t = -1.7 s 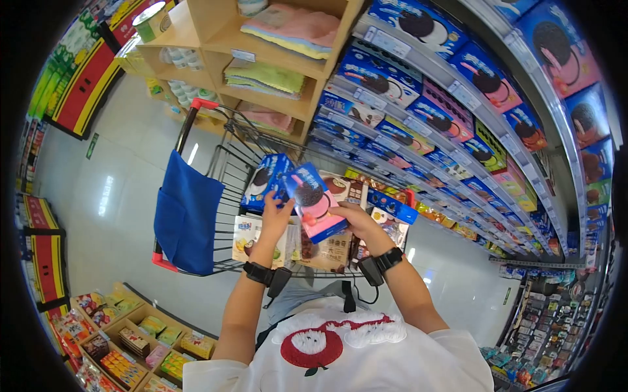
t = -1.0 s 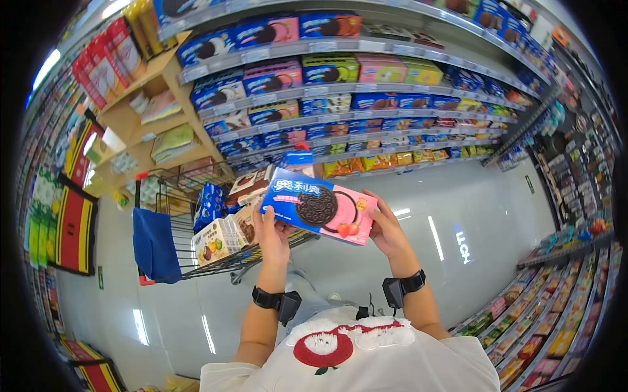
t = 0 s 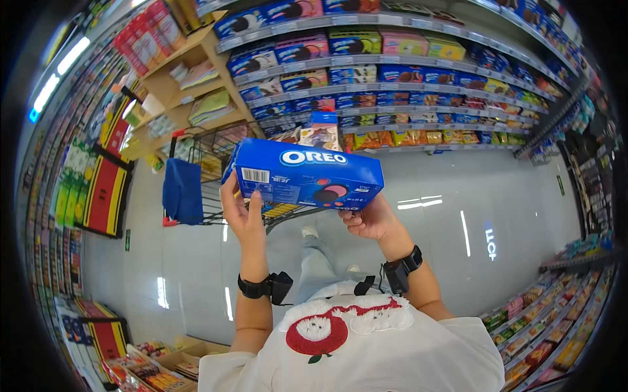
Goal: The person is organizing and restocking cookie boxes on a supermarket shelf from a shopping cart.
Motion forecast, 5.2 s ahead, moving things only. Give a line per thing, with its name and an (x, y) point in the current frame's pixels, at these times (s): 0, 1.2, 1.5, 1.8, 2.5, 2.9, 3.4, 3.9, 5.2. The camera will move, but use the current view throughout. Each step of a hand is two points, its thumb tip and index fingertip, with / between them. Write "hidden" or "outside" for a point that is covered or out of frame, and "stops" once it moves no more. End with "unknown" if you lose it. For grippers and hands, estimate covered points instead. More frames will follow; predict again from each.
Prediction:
blue and pink strawberry Oreo box: (307, 176) (374, 180) (403, 184) (416, 151) (352, 38) (320, 15) (293, 8) (288, 9) (288, 11)
left hand: (257, 191)/(235, 172) (379, 211)/(417, 158) (410, 218)/(445, 165) (419, 180)/(448, 126) (357, 39)/(347, 8) (305, 20)/(283, 6) (282, 10)/(262, 7) (273, 10)/(261, 8) (289, 26)/(271, 14)

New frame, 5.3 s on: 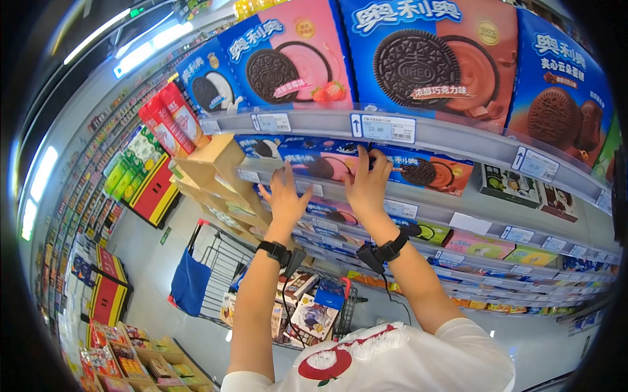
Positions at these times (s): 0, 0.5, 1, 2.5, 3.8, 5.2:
blue and pink strawberry Oreo box: (319, 154) (321, 150) (309, 163) stops
white and brown Chips Ahoy cookie box: (231, 310) (231, 310) (231, 310) (232, 307) (236, 308) (258, 336)
left hand: (310, 187)/(287, 162) (309, 184)/(289, 161) (295, 281)/(279, 271) (244, 317)/(229, 305) (226, 308)/(223, 304) (234, 336)/(232, 326)
right hand: (349, 176)/(361, 147) (350, 175)/(351, 149) (333, 232)/(330, 225) (268, 323)/(272, 318) (252, 312)/(258, 314) (283, 355)/(290, 348)

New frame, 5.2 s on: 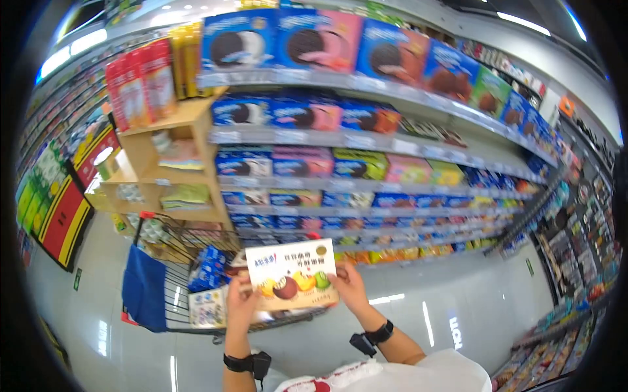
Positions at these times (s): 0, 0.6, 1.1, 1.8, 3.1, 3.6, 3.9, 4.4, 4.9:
white and brown Chips Ahoy cookie box: (291, 275) (518, 288) (514, 256) (533, 237) (551, 263) (548, 265) (546, 265) (533, 253) (527, 220)
left hand: (262, 293)/(254, 283) (499, 286)/(497, 280) (509, 236)/(518, 248) (530, 228)/(527, 228) (548, 255)/(547, 256) (543, 258)/(542, 261) (540, 259)/(540, 261) (526, 249)/(526, 249) (527, 221)/(513, 211)
right hand: (328, 278)/(330, 267) (529, 284)/(516, 272) (524, 241)/(519, 236) (542, 235)/(534, 231) (558, 255)/(554, 254) (557, 257)/(553, 256) (554, 256)/(550, 256) (543, 244)/(535, 242) (535, 218)/(532, 205)

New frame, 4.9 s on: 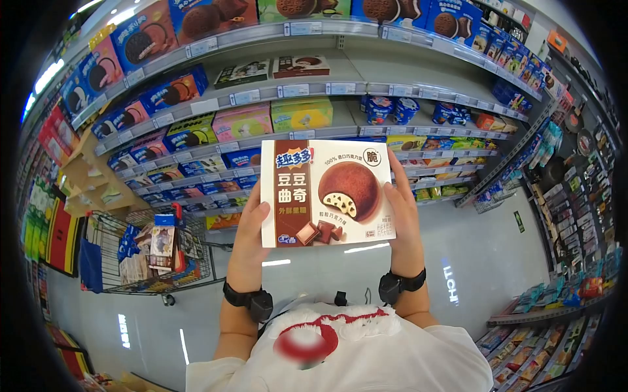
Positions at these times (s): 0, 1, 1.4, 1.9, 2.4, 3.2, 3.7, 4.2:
white and brown Chips Ahoy cookie box: (327, 193) (300, 76) (299, 61) stops
left hand: (268, 204)/(278, 174) (279, 92)/(259, 76) (280, 71)/(266, 61) (286, 67)/(276, 52) (286, 70)/(274, 56) (285, 70)/(274, 59) (286, 70)/(274, 58) (271, 76)/(263, 60)
right hand: (384, 185)/(386, 152) (339, 71)/(335, 63) (328, 52)/(329, 51) (316, 65)/(322, 53) (319, 66)/(323, 53) (320, 64)/(322, 55) (320, 57)/(320, 55) (316, 59)/(313, 53)

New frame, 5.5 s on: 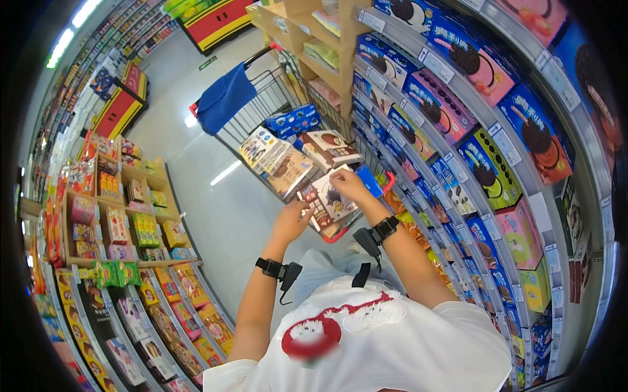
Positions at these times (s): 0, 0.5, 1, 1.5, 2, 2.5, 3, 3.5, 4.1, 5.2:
white and brown Chips Ahoy cookie box: (329, 149) (327, 135) (329, 133) (320, 106) (283, 343) outside outside outside outside outside
left hand: (311, 212)/(308, 209) (304, 137)/(300, 133) (315, 132)/(314, 127) (286, 104)/(295, 72) (266, 308)/(303, 275) (336, 385)/(377, 369) outside outside outside outside
right hand: (329, 180)/(331, 179) (339, 151)/(347, 152) (336, 147)/(348, 153) (339, 145)/(360, 139) (331, 370)/(342, 363) outside outside outside outside outside

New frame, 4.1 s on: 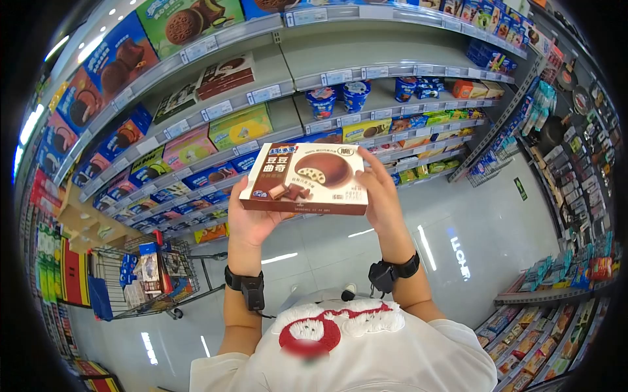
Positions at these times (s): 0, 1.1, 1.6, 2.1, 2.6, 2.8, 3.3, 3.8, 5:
white and brown Chips Ahoy cookie box: (305, 178) (243, 161) (206, 171) (192, 176) (195, 121) (207, 83) (217, 70) (220, 74) (201, 64)
left hand: (243, 177)/(280, 165) (194, 184)/(225, 161) (173, 205)/(190, 179) (167, 206)/(169, 180) (181, 154)/(173, 133) (192, 116)/(180, 97) (204, 84)/(196, 76) (206, 85)/(198, 79) (187, 103)/(183, 91)
right hand: (358, 173)/(360, 150) (301, 143)/(300, 122) (256, 147)/(255, 128) (229, 157)/(234, 141) (225, 115)/(232, 98) (237, 75)/(242, 64) (237, 59)/(239, 53) (234, 62)/(239, 55) (220, 68)/(222, 55)

